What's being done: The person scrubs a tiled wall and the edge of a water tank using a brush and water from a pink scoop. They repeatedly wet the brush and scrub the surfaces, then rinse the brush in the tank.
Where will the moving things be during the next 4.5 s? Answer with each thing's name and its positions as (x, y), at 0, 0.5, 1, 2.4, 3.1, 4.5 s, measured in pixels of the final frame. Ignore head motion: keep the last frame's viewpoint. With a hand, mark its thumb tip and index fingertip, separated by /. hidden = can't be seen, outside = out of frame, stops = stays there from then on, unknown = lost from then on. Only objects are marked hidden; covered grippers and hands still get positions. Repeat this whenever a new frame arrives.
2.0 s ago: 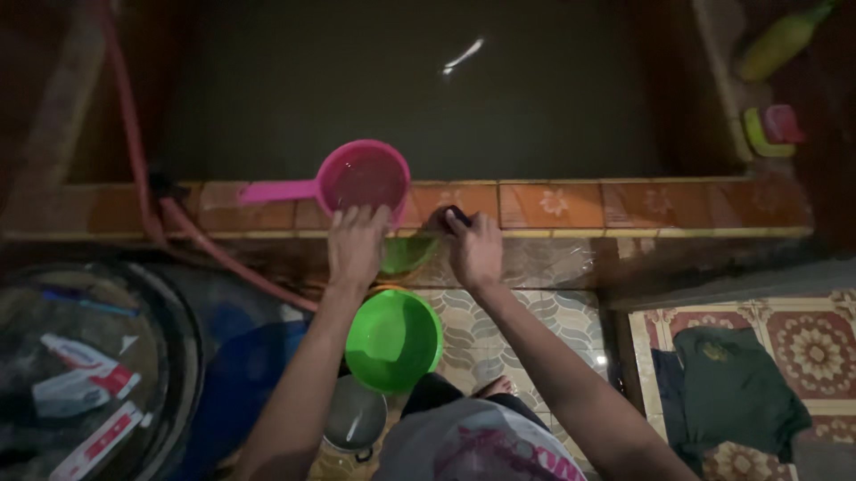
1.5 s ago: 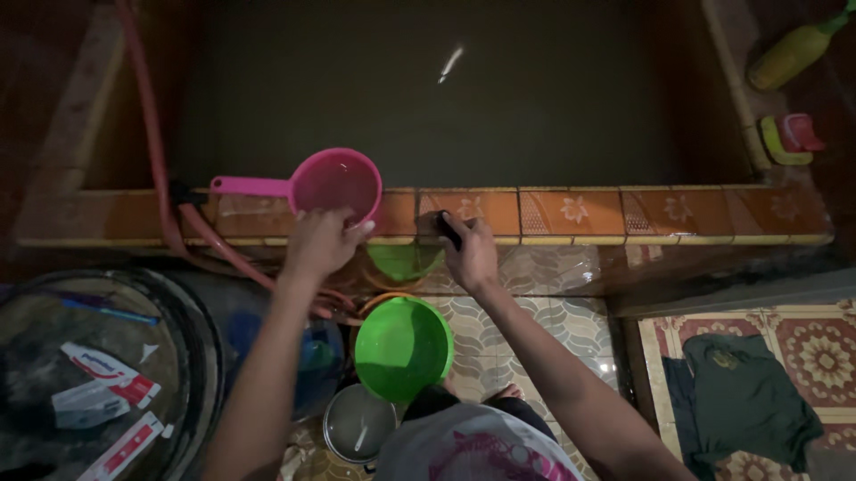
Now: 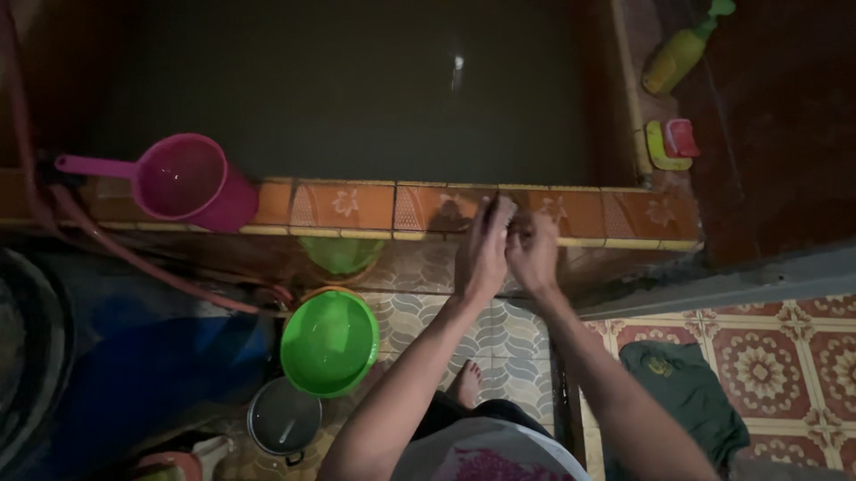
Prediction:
small dark scrub brush: (500, 214) (359, 205) (487, 205) (263, 219) (423, 229) (449, 213)
left hand: (498, 236)/(499, 203) (370, 221)/(369, 190) (494, 235)/(496, 199) (273, 232)/(271, 205) (428, 249)/(437, 219) (455, 236)/(459, 203)
right hand: (515, 227)/(516, 218) (535, 221)/(550, 193) (533, 217)/(542, 188) (471, 252)/(476, 218) (510, 264)/(518, 219) (534, 255)/(548, 216)

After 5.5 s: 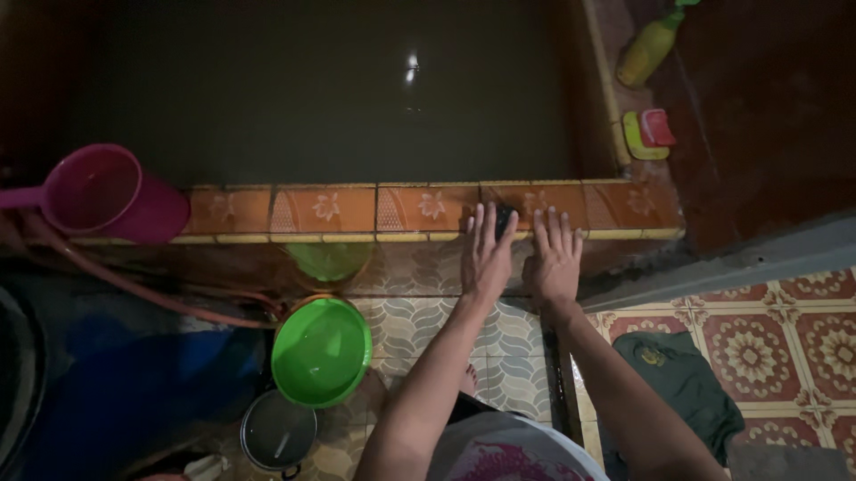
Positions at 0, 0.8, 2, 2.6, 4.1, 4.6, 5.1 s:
small dark scrub brush: (499, 220) (383, 244) (407, 265) (344, 265) (542, 219) (445, 232) (460, 227)
left hand: (495, 233)/(506, 206) (397, 257)/(390, 244) (401, 278)/(418, 225) (316, 233)/(320, 204) (301, 222)/(296, 226) (309, 210)/(307, 205) (328, 218)/(329, 194)
right hand: (535, 257)/(540, 212) (515, 254)/(531, 215) (411, 289)/(412, 253) (352, 289)/(340, 262) (526, 234)/(539, 226) (440, 240)/(441, 226) (460, 252)/(464, 244)

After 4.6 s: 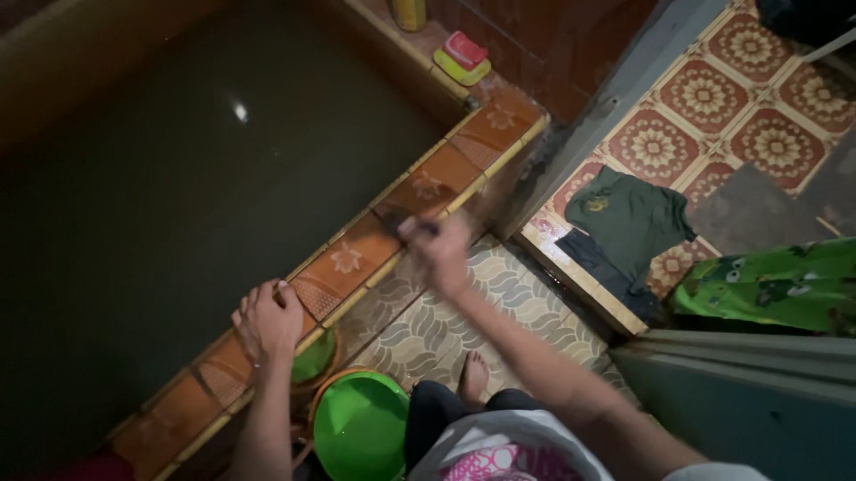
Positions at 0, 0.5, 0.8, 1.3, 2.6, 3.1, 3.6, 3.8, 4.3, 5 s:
small dark scrub brush: (415, 227) (424, 215) (428, 235) (494, 169) (471, 204) (392, 282) (479, 213) (382, 300) (508, 177) (404, 283)
left hand: (282, 284)/(278, 282) (305, 281)/(291, 260) (327, 274)/(297, 252) (327, 277)/(302, 257) (325, 273)/(304, 253) (323, 271)/(302, 252) (319, 278)/(299, 257) (318, 276)/(300, 256) (313, 279)/(294, 260) (314, 282)/(296, 263)
right hand: (415, 237)/(408, 224) (438, 236)/(437, 226) (442, 253)/(437, 231) (486, 176)/(502, 166) (468, 203)/(477, 200) (390, 280)/(403, 279) (486, 196)/(470, 213) (391, 284)/(380, 293) (513, 168)/(501, 177) (408, 272)/(395, 285)

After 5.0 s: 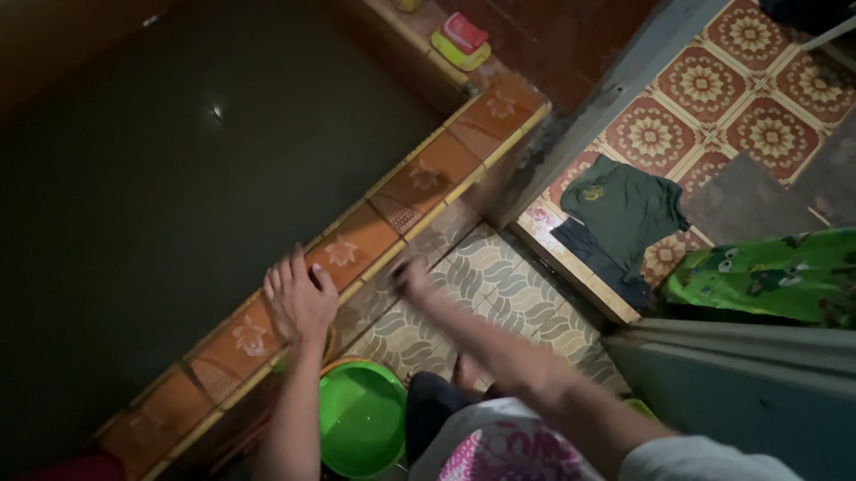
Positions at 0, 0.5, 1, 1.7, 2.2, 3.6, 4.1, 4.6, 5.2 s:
small dark scrub brush: (401, 269) (463, 211) (438, 238) (503, 182) (511, 183) (481, 197) (475, 199) (452, 215) (439, 226)
right hand: (405, 257)/(392, 270) (472, 199)/(487, 196) (437, 221)/(458, 214) (506, 174)/(509, 171) (514, 170)/(517, 167) (477, 189)/(491, 185) (463, 201)/(483, 193) (442, 216)/(467, 205) (429, 226)/(456, 214)

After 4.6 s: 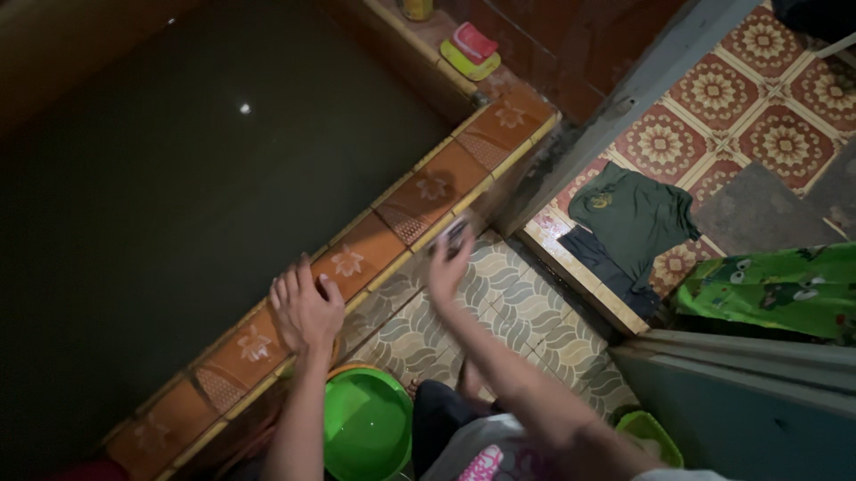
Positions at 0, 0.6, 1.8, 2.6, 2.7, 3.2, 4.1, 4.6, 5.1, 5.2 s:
small dark scrub brush: (453, 237) (441, 248) (443, 243) (437, 238) (460, 224) (506, 202) (540, 180) (495, 211) (497, 206) (502, 201)
left hand: (320, 277)/(302, 256) (321, 275)/(303, 255) (321, 273)/(303, 252) (315, 273)/(296, 254) (313, 277)/(294, 256) (307, 268)/(290, 245) (301, 275)/(288, 254) stops
right hand: (444, 237)/(468, 226) (430, 249)/(458, 236) (433, 242)/(457, 231) (425, 239)/(453, 227) (448, 220)/(480, 208) (499, 205)/(515, 190) (532, 176)/(548, 172) (495, 201)/(506, 197) (497, 195)/(506, 191) (502, 188)/(508, 183)

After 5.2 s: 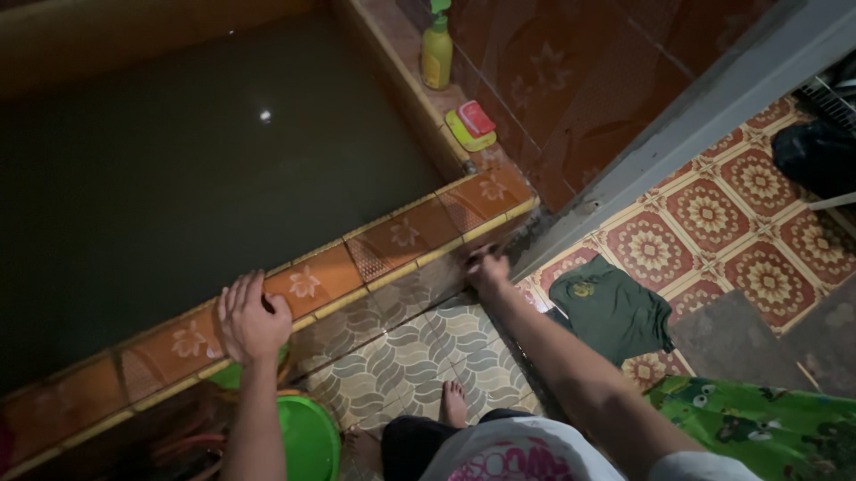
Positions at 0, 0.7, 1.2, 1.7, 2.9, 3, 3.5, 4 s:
small dark scrub brush: (480, 257) (421, 297) (409, 319) (405, 307) (418, 265) (421, 267) (400, 267) (350, 301)
left hand: (267, 294)/(260, 270) (262, 287)/(255, 264) (400, 317)/(406, 315) (405, 307)/(405, 303) (423, 260)/(418, 263) (431, 258)/(426, 257) (404, 267)/(397, 273) (349, 299)/(334, 304)
right hand: (482, 244)/(488, 241) (425, 299)/(423, 291) (426, 316)/(408, 319) (451, 279)/(448, 273) (430, 224)/(430, 188) (430, 225)/(430, 190) (429, 225)/(430, 189) (440, 225)/(439, 190)

